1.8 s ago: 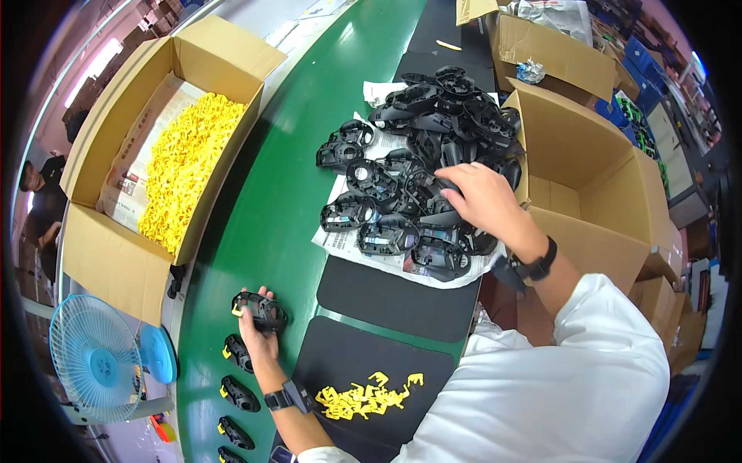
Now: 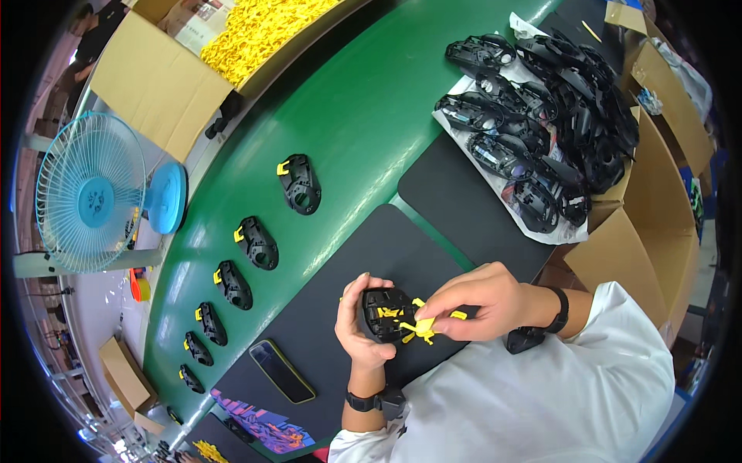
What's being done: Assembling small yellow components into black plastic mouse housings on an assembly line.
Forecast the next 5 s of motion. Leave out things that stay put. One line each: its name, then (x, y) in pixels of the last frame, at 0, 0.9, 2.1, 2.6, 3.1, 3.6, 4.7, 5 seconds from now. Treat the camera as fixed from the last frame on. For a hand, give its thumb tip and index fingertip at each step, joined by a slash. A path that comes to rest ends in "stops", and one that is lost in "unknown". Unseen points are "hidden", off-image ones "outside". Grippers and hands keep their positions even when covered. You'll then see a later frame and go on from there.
black mouse housing: (386, 314) (396, 294) (318, 174) (304, 205) stops
black mouse housing: hidden hidden (517, 130) (504, 98) (418, 383) (399, 370) (402, 312) (405, 311)
small yellow plastic clip: (424, 328) (413, 300) (300, 157) (286, 202) stops
small yellow plastic clip: (458, 315) (458, 315) (458, 315) (458, 315) (460, 306) (455, 286) (412, 326) (416, 329)
left hand: (389, 356)/(361, 276) (424, 336)/(361, 270) (303, 158)/(297, 149) (327, 252)/(331, 222) (403, 400)/(435, 341) (367, 385)/(386, 333) (429, 352)/(375, 273) (433, 350)/(377, 272)
right hand: (436, 321)/(420, 316) (425, 318)/(407, 311) (537, 146)/(531, 127) (533, 120)/(523, 108) (466, 313)/(465, 298) (462, 295)/(459, 283) (439, 332)/(427, 324) (444, 331)/(429, 326)

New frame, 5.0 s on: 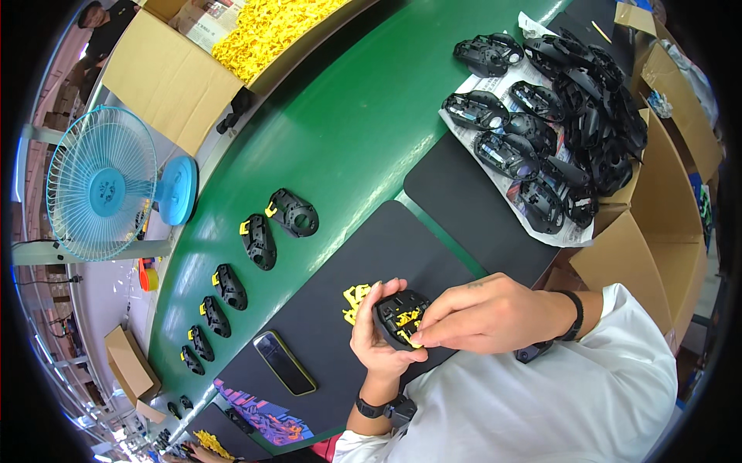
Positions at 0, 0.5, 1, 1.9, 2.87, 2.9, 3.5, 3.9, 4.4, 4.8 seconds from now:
black mouse housing: (402, 319) (389, 313) (392, 287) (310, 201) stops
black mouse housing: hidden hidden hidden (570, 96) (441, 265) (423, 294) (362, 350) (367, 334) (388, 313) (410, 292)
small yellow plastic clip: (412, 339) (395, 333) (388, 300) (290, 192) stops
small yellow plastic clip: hidden hidden hidden hidden hidden hidden hidden (388, 273) (420, 272) (419, 299)
left hand: (425, 363)/(371, 281) (424, 355)/(359, 282) (433, 305)/(366, 271) (306, 199)/(296, 181) (413, 338)/(392, 244) (401, 348)/(384, 248) (318, 367)/(355, 315) (326, 337)/(353, 291) (358, 314)/(366, 266) (371, 270)/(410, 237)
right hand: (436, 345)/(420, 340) (433, 345)/(407, 345) (445, 314)/(414, 302) (571, 120)/(568, 105) (504, 307)/(493, 286) (488, 315)/(476, 298) (388, 281)/(367, 277) (395, 275)/(385, 268) (428, 281)/(414, 269) (420, 318)/(417, 309)

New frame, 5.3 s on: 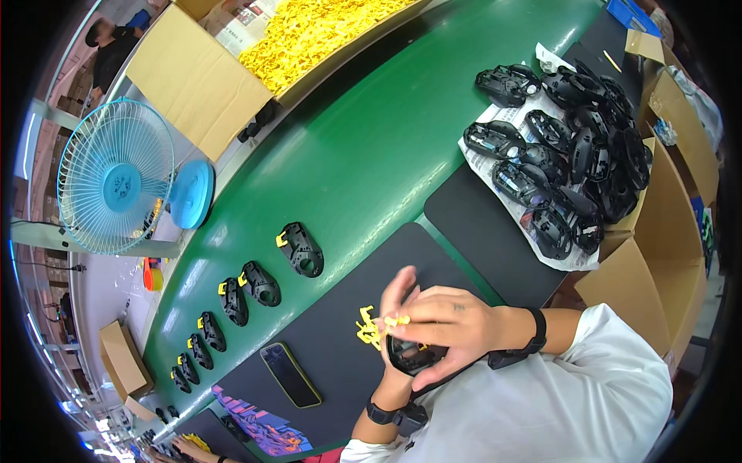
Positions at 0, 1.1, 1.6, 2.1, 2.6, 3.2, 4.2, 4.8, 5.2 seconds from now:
black mouse housing: (415, 345) (404, 312) (411, 309) (407, 304) (407, 303) (394, 232) (340, 216) stops
black mouse housing: (494, 139) (494, 139) (494, 139) (494, 139) (494, 139) (494, 139) (393, 339) (392, 340) (409, 332)
small yellow plastic clip: (397, 321) (409, 322) (424, 321) (420, 320) (437, 314) (395, 231) (322, 206) stops
left hand: (409, 308)/(427, 286) (379, 339)/(383, 277) (391, 346)/(390, 285) (393, 334)/(386, 288) (387, 361)/(377, 299) (388, 246)/(369, 202) (385, 373)/(394, 293) (371, 356)/(385, 307) (388, 340)/(407, 292)
right hand: (417, 382)/(395, 332) (429, 334)/(412, 330) (442, 334)/(425, 332) (435, 337)/(418, 334) (442, 346)/(414, 335) (480, 264)/(455, 234) (440, 310)/(427, 302) (435, 298)/(425, 293) (436, 303)/(424, 291)

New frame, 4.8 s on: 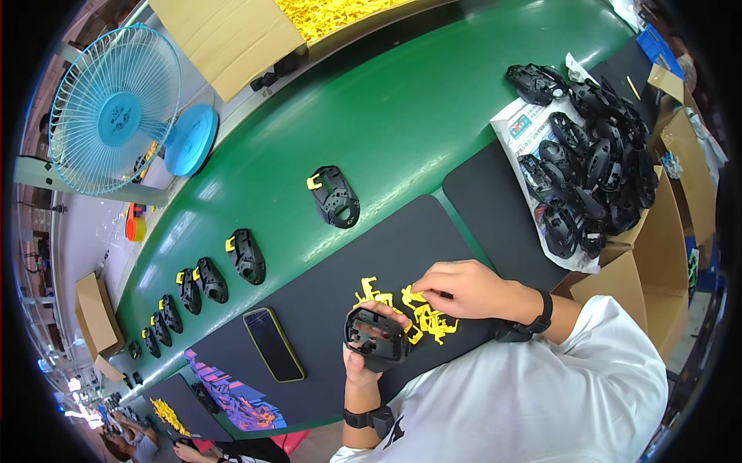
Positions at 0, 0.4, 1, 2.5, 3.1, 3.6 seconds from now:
black mouse housing: (376, 336) (395, 328) (390, 326) (415, 292) (416, 282) (401, 197)
small yellow plastic clip: (410, 294) (419, 297) (416, 294) (435, 299) (421, 301) (383, 189)
left hand: (356, 358)/(372, 301) (376, 343)/(398, 287) (360, 330)/(391, 286) (441, 315)/(396, 260) (433, 302)/(387, 265) (378, 198)/(371, 166)
right hand: (427, 297)/(417, 290) (430, 304)/(419, 290) (434, 297)/(426, 292) (447, 309)/(435, 302) (450, 319)/(427, 314) (507, 218)/(508, 180)

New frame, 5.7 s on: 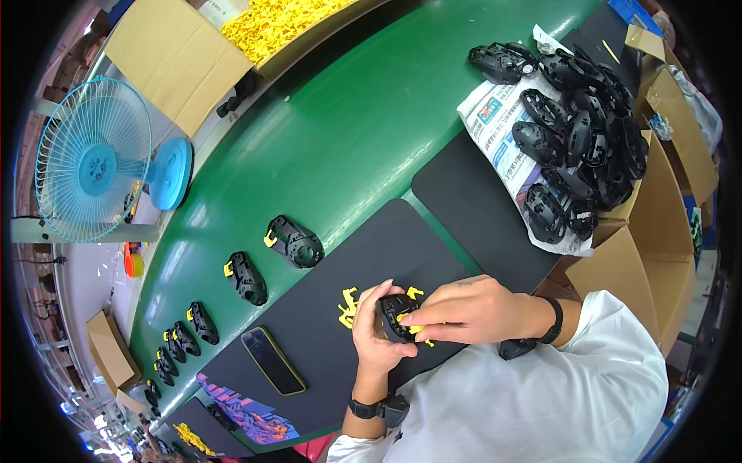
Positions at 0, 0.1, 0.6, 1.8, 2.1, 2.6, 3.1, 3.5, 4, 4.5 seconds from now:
black mouse housing: (397, 317) (397, 315) (394, 311) (396, 214) (307, 217) stops
black mouse housing: (577, 138) (577, 138) (577, 138) (577, 138) (581, 140) (573, 142) (358, 306) (364, 337) (376, 323) (399, 303)
small yellow plastic clip: (408, 323) (405, 324) (406, 325) (388, 224) (284, 219) stops
small yellow plastic clip: hidden hidden hidden (420, 294) (420, 294) (420, 294) (421, 288) (421, 284) (421, 279) (405, 297)
left hand: (421, 356)/(387, 281) (423, 351)/(386, 278) (431, 343)/(379, 276) (395, 235)/(371, 180) (273, 201)/(261, 183) (380, 292)/(384, 279) (355, 363)/(300, 296) (330, 369)/(322, 299) (354, 350)/(357, 284) (418, 327)/(386, 275)
right hand: (423, 339)/(414, 325) (423, 337)/(414, 326) (425, 333)/(411, 323) (534, 226)/(524, 198) (575, 143)/(588, 120) (599, 139)/(592, 113) (402, 320)/(380, 305) (418, 305)/(409, 300) (429, 281)/(429, 276) (428, 311)/(409, 299)

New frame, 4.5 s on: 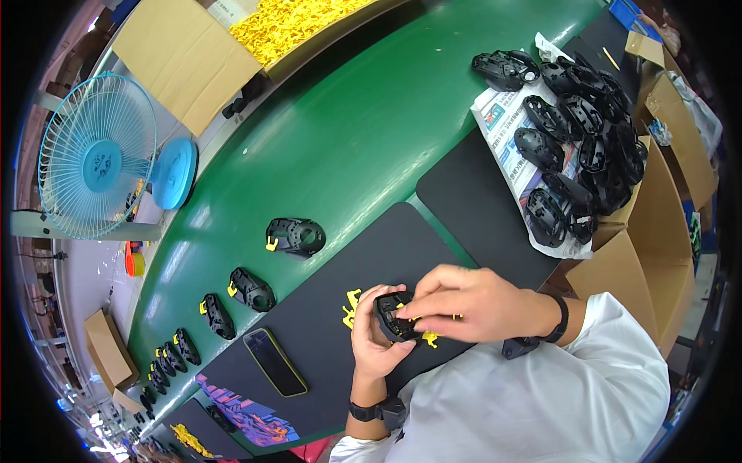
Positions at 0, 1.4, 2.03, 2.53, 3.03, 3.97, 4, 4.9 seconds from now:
black mouse housing: (397, 316) (382, 304) (325, 213) (302, 220) stops
black mouse housing: (567, 191) (567, 191) (567, 191) (555, 177) (394, 332) (392, 314) (392, 314) (387, 306)
small yellow plastic clip: (402, 310) (387, 323) (310, 206) (279, 217) stops
small yellow plastic clip: (461, 315) (461, 315) (461, 315) (461, 315) (461, 315) (409, 327) (406, 328) (395, 312)
left hand: (415, 341)/(383, 288) (421, 318)/(370, 280) (330, 209)/(325, 172) (297, 218)/(289, 194) (360, 351)/(398, 293) (402, 343)/(376, 285) (405, 342)/(377, 285) (423, 331)/(374, 278)
right hand: (426, 326)/(406, 313) (433, 332)/(403, 328) (497, 254)/(486, 225) (558, 203)/(561, 175) (460, 300)/(455, 278) (429, 333)/(402, 321) (429, 334)/(403, 321) (433, 332)/(406, 329)

